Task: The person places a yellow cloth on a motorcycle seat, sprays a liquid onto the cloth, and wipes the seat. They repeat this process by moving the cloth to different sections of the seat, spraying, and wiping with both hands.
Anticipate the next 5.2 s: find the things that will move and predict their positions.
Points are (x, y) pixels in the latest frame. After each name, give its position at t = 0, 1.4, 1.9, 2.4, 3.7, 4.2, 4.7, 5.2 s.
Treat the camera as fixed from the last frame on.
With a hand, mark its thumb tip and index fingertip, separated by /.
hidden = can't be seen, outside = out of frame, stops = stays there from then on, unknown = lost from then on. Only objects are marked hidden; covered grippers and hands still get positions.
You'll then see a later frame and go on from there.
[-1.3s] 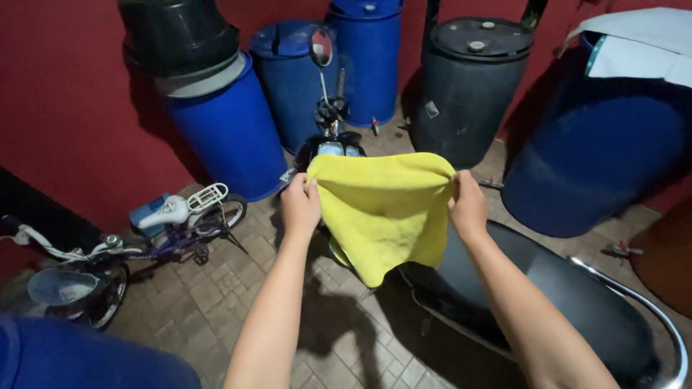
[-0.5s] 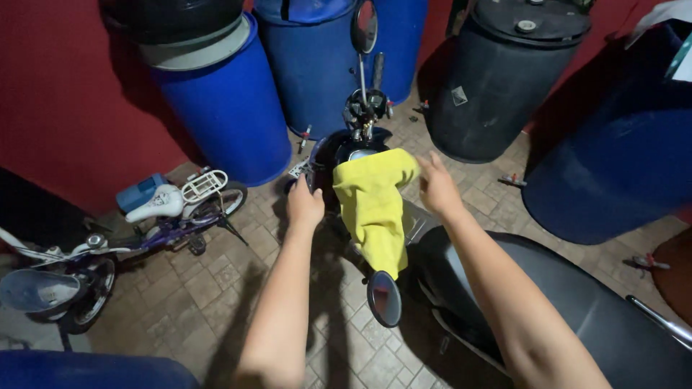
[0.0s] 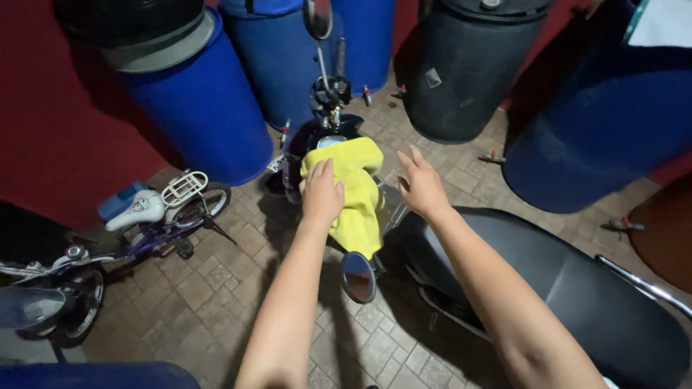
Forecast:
left hand: (342, 182)/(331, 159) outside outside outside outside outside outside outside
right hand: (400, 179)/(399, 153) outside outside outside outside outside outside outside

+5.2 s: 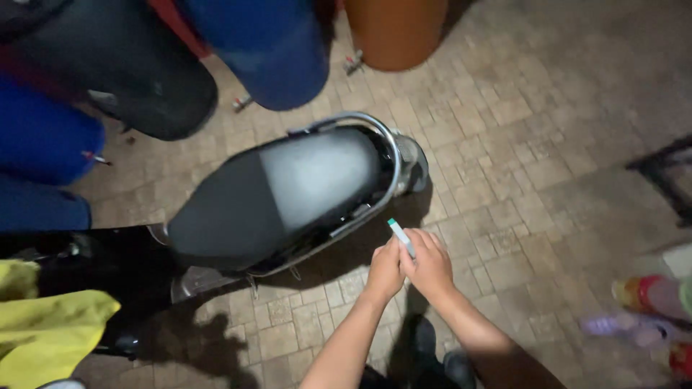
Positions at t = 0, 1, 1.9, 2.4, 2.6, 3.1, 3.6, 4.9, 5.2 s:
clear spray bottle with green nozzle: (403, 241) (317, 244) (303, 258) (301, 260) (301, 262) (304, 261) (327, 262) (391, 253) (397, 254)
left hand: (406, 254)/(405, 232) (308, 290)/(308, 266) (295, 297)/(295, 272) (294, 300)/(297, 277) (294, 301)/(298, 278) (302, 297)/(305, 278) (323, 296)/(327, 279) (390, 283)/(394, 267) (395, 284)/(399, 269)
right hand: (402, 246)/(404, 232) (280, 255)/(292, 251) (260, 270)/(275, 268) (255, 273)/(272, 269) (255, 274)/(271, 270) (261, 270)/(279, 271) (286, 269)/(306, 272) (369, 249)/(384, 256) (374, 250)/(390, 257)

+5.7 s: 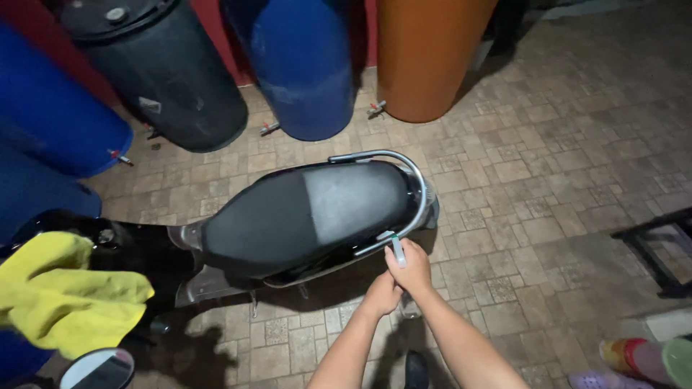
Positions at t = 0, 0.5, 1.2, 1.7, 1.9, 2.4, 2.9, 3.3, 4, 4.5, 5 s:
clear spray bottle with green nozzle: (400, 259) (354, 264) (298, 276) (298, 270) (305, 264) (329, 257) (367, 242) (388, 234) (466, 260) (475, 274) (469, 277)
left hand: (401, 283)/(405, 272) (359, 288)/(362, 275) (308, 298)/(310, 289) (306, 292)/(310, 281) (310, 291)/(314, 278) (327, 285)/(333, 265) (367, 270)/(367, 249) (387, 260)/(381, 240) (464, 271)/(461, 261) (468, 288)/(470, 268) (461, 290)/(466, 273)
right hand: (386, 249)/(398, 255) (336, 257)/(351, 260) (276, 274)/(291, 272) (276, 270)/(289, 264) (284, 267)/(294, 256) (316, 262)/(325, 248) (355, 246)/(365, 232) (375, 238)/(386, 225) (453, 259)/(467, 251) (467, 277)/(478, 270) (462, 281)/(470, 275)

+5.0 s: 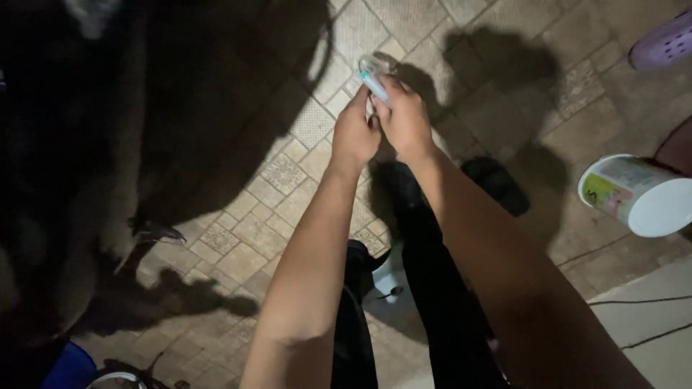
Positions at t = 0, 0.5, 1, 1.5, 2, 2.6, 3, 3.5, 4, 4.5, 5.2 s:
clear spray bottle with green nozzle: (376, 84) (370, 84) (369, 90) (362, 93) (386, 168) stops
left hand: (375, 117)/(369, 80) (378, 100)/(375, 80) (379, 117)/(360, 94) (368, 123)/(346, 98) (347, 180)/(335, 151) outside/(76, 379) outside outside outside outside outside
right hand: (371, 98)/(378, 77) (379, 102)/(374, 78) (373, 104)/(369, 90) (360, 113)/(363, 86) (341, 169)/(336, 142) outside outside outside outside outside outside

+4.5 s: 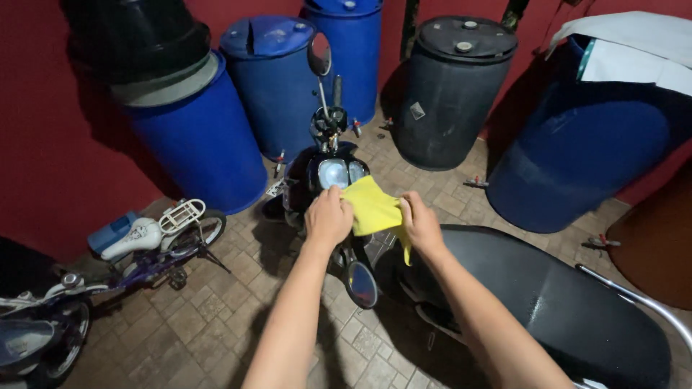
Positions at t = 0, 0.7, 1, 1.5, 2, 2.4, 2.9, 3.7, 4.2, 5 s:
yellow cloth: (373, 209) (467, 228) (553, 279) (612, 327) (595, 363) (585, 340) (606, 284) (580, 271) (592, 283) (553, 254)
left hand: (344, 202)/(340, 197) (424, 211)/(418, 179) (466, 212)/(469, 202) (495, 248)/(498, 246) (511, 291)/(500, 283) (487, 277)/(482, 276) (522, 285)/(525, 263) (531, 306)/(538, 282) (577, 317)/(578, 299) (521, 282)/(523, 260)
right hand: (400, 201)/(398, 196) (496, 217)/(496, 199) (611, 255)/(606, 238) (664, 338)/(651, 305) (636, 373)/(635, 354) (622, 360)/(617, 343) (580, 316)/(586, 297) (546, 305)/(559, 295) (579, 316)/(589, 307) (531, 279)/(537, 266)

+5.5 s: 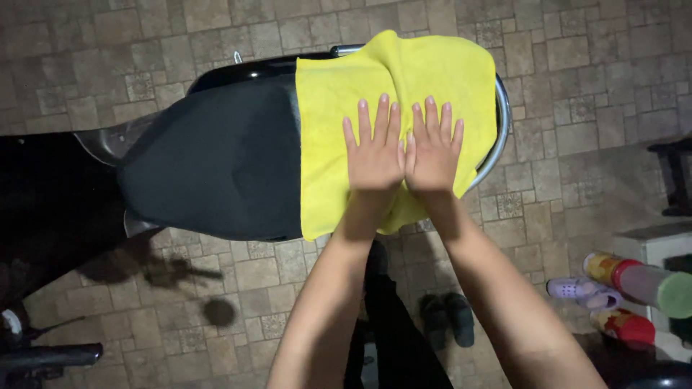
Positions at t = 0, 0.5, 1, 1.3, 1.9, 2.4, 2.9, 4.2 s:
yellow cloth: (395, 130) (347, 147) (309, 129) (328, 132) (242, 155) (222, 141) (255, 144) (204, 158)
left hand: (404, 140)/(398, 104) (338, 186)/(320, 153) (298, 116)/(274, 87) (326, 137)/(304, 103) (239, 183)/(209, 158) (193, 128)/(163, 110) (250, 149)/(219, 123) (184, 167)/(148, 146)
right hand: (409, 136)/(417, 106) (339, 176)/(339, 145) (300, 109)/(298, 76) (336, 132)/(344, 98) (238, 184)/(231, 153) (200, 125)/(187, 97) (250, 143)/(243, 109) (189, 162)/(176, 133)

